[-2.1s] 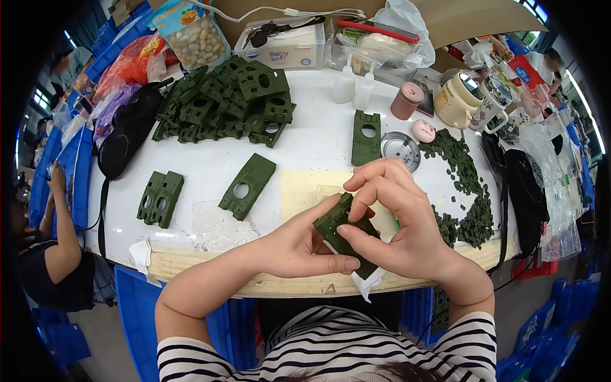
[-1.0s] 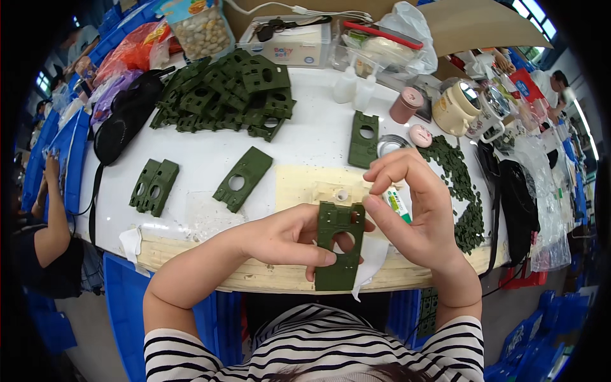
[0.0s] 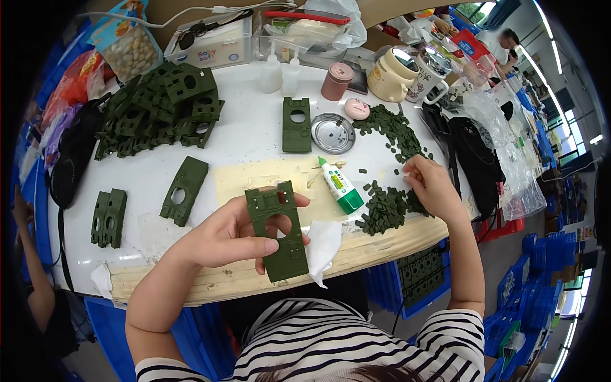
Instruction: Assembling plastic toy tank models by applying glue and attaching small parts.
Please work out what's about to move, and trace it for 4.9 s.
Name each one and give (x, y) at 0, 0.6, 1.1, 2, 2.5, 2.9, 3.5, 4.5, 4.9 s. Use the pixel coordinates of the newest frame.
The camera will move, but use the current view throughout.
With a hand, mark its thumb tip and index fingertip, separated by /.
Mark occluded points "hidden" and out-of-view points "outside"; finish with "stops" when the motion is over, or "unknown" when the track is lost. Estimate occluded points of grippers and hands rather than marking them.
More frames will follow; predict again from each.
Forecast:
green plastic tank hull: (277, 232) (268, 204) (258, 226) (218, 156) (227, 154) (234, 160) (246, 171) (248, 176) (249, 177)
small green plastic part: hidden hidden hidden (294, 159) (298, 159) (303, 162) (292, 192) (289, 198) (290, 199)
left hand: (276, 248)/(301, 203) (270, 209)/(281, 172) (264, 223)/(283, 198) (218, 165)/(228, 126) (233, 162)/(229, 123) (247, 177)/(240, 127) (259, 195)/(253, 140) (265, 202)/(259, 145) (264, 203)/(260, 144)
right hand: (409, 178)/(409, 174) (306, 157)/(297, 151) (307, 211)/(300, 193) (303, 164)/(301, 152) (307, 162)/(298, 149) (308, 164)/(304, 157) (303, 195)/(306, 187) (302, 202)/(307, 195) (302, 202)/(309, 194)

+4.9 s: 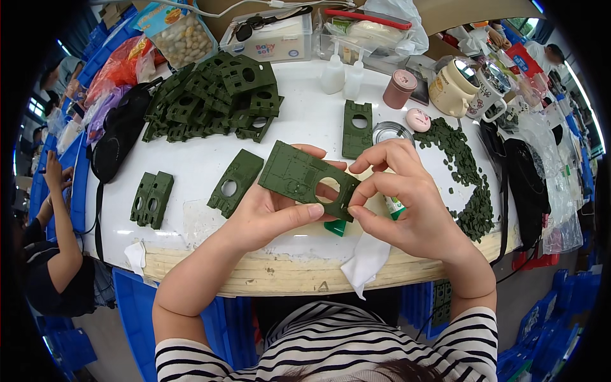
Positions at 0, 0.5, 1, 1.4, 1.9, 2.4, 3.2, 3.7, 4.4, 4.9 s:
green plastic tank hull: (308, 180) (308, 181) (308, 180) (306, 180) (307, 182) (307, 195) (317, 201) (237, 138) (200, 174) (205, 179)
left hand: (321, 210)/(322, 148) (322, 210)/(321, 148) (323, 207)/(321, 149) (321, 206)/(321, 148) (320, 211)/(323, 149) (293, 221)/(333, 160) (310, 224)/(342, 169) (230, 129)/(257, 101) (203, 164)/(197, 149) (195, 172)/(184, 168)
right hand: (359, 213)/(367, 207) (360, 212)/(367, 206) (360, 211)/(367, 205) (362, 207)/(370, 200) (361, 208)/(371, 200) (372, 192)/(384, 182) (342, 239)/(351, 232) (378, 179)/(396, 180) (364, 181)/(381, 180) (362, 185)/(377, 182)

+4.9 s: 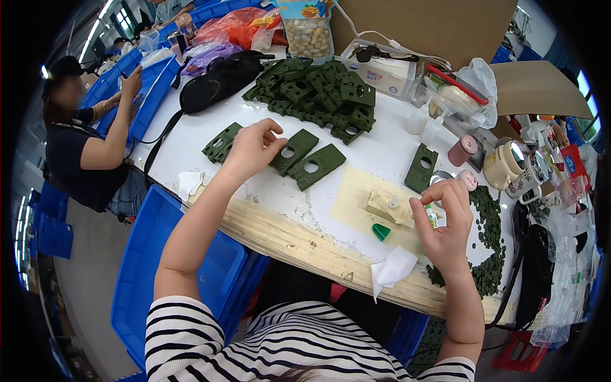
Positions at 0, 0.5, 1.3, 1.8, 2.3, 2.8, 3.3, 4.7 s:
green plastic tank hull: hidden (246, 142) (434, 160) (402, 169) (396, 170) (397, 173) (399, 186) (398, 204)
small green plastic hatch cover: hidden hidden hidden hidden hidden (453, 189) (437, 193) (420, 201)
left hand: (283, 143)/(275, 135) (239, 160)/(231, 151) (400, 195)/(396, 81) (398, 194)/(410, 161) (396, 193)/(407, 162) (400, 205)/(408, 162) (400, 217)/(408, 171) (402, 236)/(413, 190)
right hand: (417, 203)/(429, 204) (416, 204)/(428, 205) (442, 203)/(461, 168) (476, 204)/(481, 202) (468, 209)/(475, 209) (456, 192)/(461, 189) (440, 197)/(437, 188) (423, 208)/(424, 207)

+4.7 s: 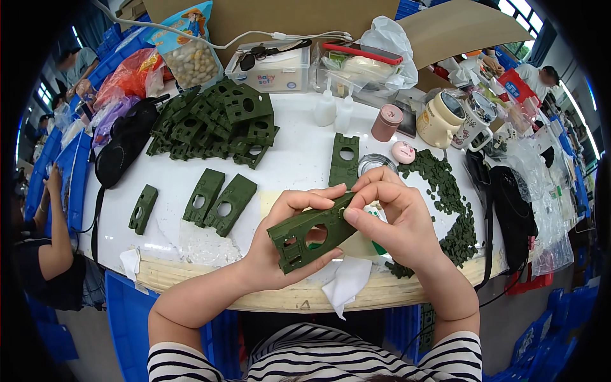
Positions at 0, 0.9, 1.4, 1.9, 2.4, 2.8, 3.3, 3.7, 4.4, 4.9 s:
green plastic tank hull: (313, 232) (311, 227) (309, 222) (309, 219) (304, 204) (299, 202) (301, 199) (297, 194) (312, 206) (323, 223)
small green plastic part: hidden hidden hidden (396, 203) (333, 234) (328, 231) (330, 229) (326, 218) (335, 236) (381, 193)
left hand: (337, 256)/(329, 205) (330, 252)/(323, 199) (327, 248)/(321, 192) (328, 244)/(317, 186) (326, 226)/(311, 177) (323, 222)/(303, 174) (322, 218)/(310, 174) (318, 215)/(301, 166) (333, 231)/(323, 183) (331, 243)/(335, 182)
right hand: (350, 218)/(353, 214) (367, 206)/(379, 203) (408, 232)/(412, 223) (401, 207)/(407, 200) (335, 241)/(341, 233) (334, 234)/(338, 226) (334, 235)/(338, 230) (389, 209)/(387, 202) (345, 246)/(343, 237) (383, 200)/(376, 182)

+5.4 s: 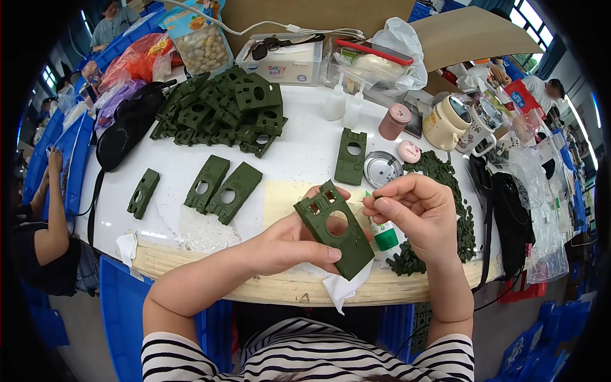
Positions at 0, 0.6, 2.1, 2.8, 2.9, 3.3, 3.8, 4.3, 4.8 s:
green plastic tank hull: (335, 229) (343, 235) (344, 237) (343, 242) (347, 243) (343, 239) (339, 236) (333, 228) (315, 207)
small green plastic part: (375, 199) (361, 226) hidden hidden hidden hidden hidden hidden hidden
small green plastic part: hidden hidden hidden hidden hidden hidden hidden (450, 211) (369, 187)
left hand: (337, 253)/(348, 191) (347, 263)/(359, 197) (352, 268)/(362, 208) (349, 270)/(364, 212) (351, 271)/(369, 213) (341, 271)/(355, 202) (339, 263)/(353, 200) (332, 252)/(346, 190) (310, 225)/(325, 166)
right hand: (380, 204)/(374, 192) (365, 233)/(368, 225) (352, 242)/(358, 237) (354, 238)/(364, 234) (356, 238)/(368, 236) (444, 198)/(450, 196) (454, 235)/(457, 231) (453, 215)/(457, 214) (377, 193)/(375, 184)

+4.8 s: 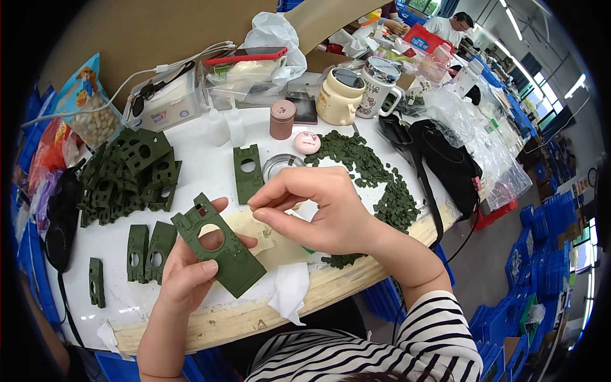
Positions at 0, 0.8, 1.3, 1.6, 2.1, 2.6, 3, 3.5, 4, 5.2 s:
green plastic tank hull: (219, 245) (224, 249) (223, 252) (216, 248) (214, 251) (212, 254) (215, 253) (225, 255) (227, 264) (201, 226)
left hand: (215, 268)/(218, 200) (226, 270)/(224, 207) (225, 270)/(223, 210) (219, 261)/(216, 205) (216, 262)/(214, 208) (214, 262)/(219, 215) (213, 260)/(226, 216) (230, 264)/(244, 225) (184, 223)/(250, 229) (218, 242)/(208, 192)
right hand: (262, 213)/(256, 205) (265, 216)/(261, 208) (263, 220)/(252, 212) (262, 213)/(257, 208) (262, 213)/(257, 208) (263, 207)/(257, 200) (268, 206)/(257, 204) (267, 217)/(250, 202) (267, 249)/(263, 225) (269, 214)/(260, 198)

